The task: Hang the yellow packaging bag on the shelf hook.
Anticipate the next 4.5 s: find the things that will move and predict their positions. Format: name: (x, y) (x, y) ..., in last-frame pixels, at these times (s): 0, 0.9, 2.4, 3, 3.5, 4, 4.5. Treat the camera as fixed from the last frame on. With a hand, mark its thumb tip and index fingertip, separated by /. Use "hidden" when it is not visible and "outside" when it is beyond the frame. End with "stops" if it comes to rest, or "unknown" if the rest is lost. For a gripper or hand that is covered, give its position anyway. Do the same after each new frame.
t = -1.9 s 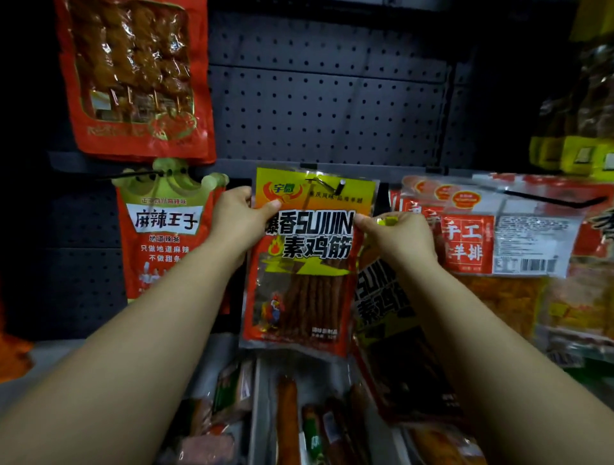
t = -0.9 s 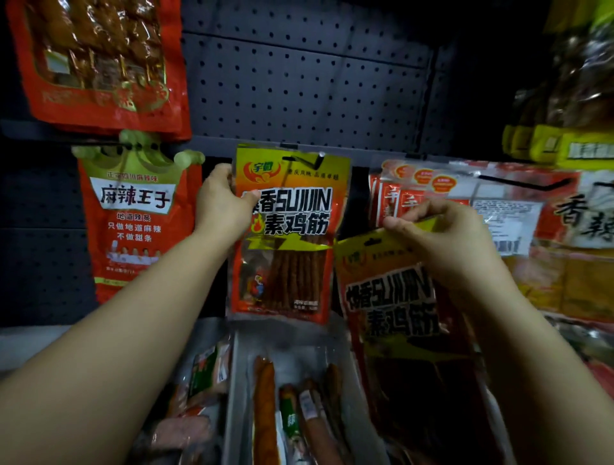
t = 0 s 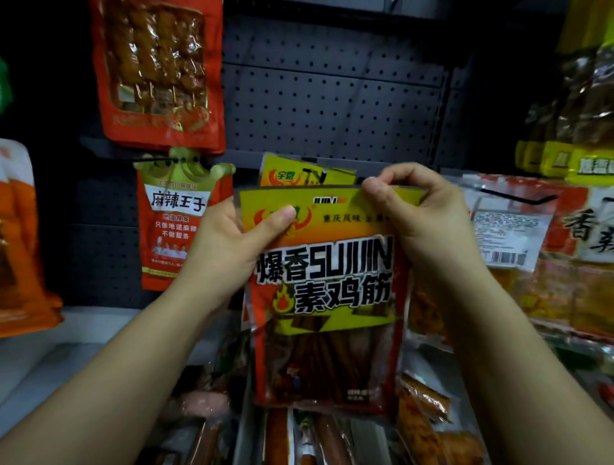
yellow and orange snack bag: (328, 297) (308, 255) (307, 230) (303, 241) stops
left hand: (290, 210)/(293, 204) (286, 207)/(276, 191) (278, 276)/(262, 263) (345, 374)/(350, 349) outside outside outside
right hand: (362, 178)/(377, 189) (345, 215)/(342, 217) (323, 269)/(324, 270) (397, 387)/(391, 373) outside outside outside

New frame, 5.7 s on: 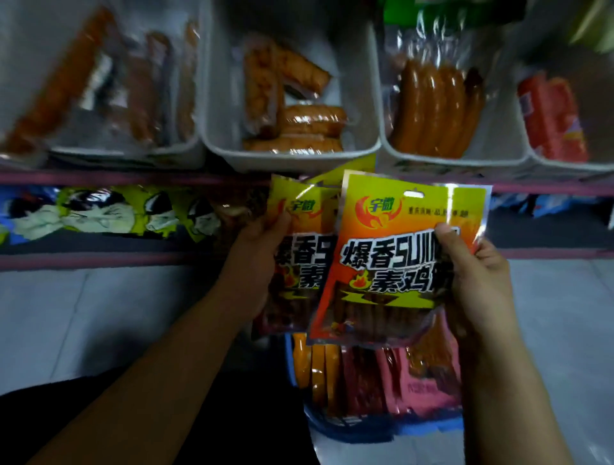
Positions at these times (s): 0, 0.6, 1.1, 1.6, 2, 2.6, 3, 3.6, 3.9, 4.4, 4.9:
yellow and orange snack bag: (398, 261) (371, 270) outside hidden hidden hidden outside hidden hidden hidden hidden
yellow and orange snack bag: (302, 259) (275, 257) outside hidden hidden hidden outside hidden hidden hidden hidden
left hand: (292, 215)/(308, 211) (265, 220)/(281, 225) outside unknown
right hand: (437, 226)/(430, 237) (411, 222)/(403, 229) outside unknown

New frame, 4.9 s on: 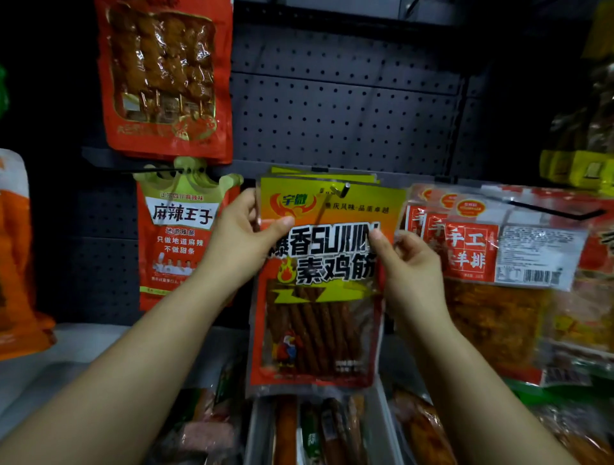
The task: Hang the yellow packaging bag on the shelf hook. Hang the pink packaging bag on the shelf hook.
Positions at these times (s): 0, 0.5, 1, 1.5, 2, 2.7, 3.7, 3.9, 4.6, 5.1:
yellow and orange snack bag: (321, 286) (317, 265) (313, 267) (315, 262) (315, 261) hidden hidden hidden hidden (410, 357)
left hand: (291, 217)/(287, 202) (287, 219)/(271, 206) (289, 222)/(272, 209) (286, 250)/(260, 230) (275, 286)/(241, 249) outside outside outside outside outside
right hand: (372, 229)/(373, 249) (360, 220)/(368, 235) (354, 234)/(346, 234) (360, 255)/(361, 247) (362, 291)/(373, 279) outside outside outside outside outside

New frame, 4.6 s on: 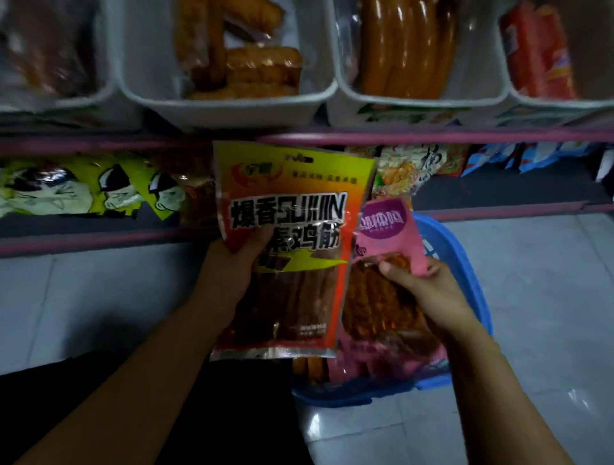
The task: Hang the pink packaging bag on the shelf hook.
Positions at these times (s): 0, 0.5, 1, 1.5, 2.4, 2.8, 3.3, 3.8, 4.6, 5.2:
left hand: (271, 224)/(271, 215) outside unknown
right hand: (379, 264)/(380, 259) outside unknown

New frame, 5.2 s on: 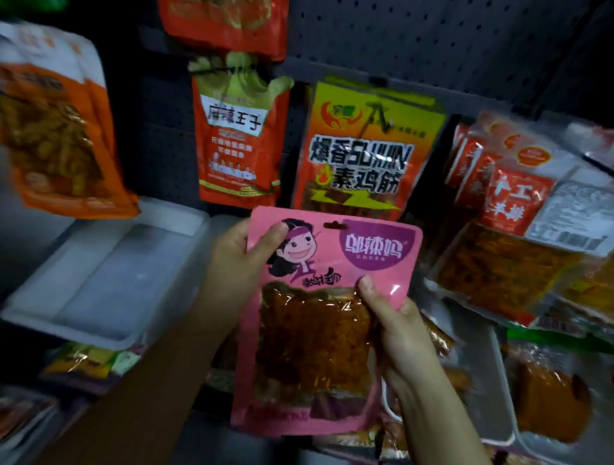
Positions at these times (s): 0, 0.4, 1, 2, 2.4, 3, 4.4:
pink snack bag: (319, 324) (230, 89) hidden outside outside outside hidden
left hand: (286, 228)/(291, 219) outside unknown
right hand: (352, 282)/(343, 273) (337, 26)/(297, 84) unknown

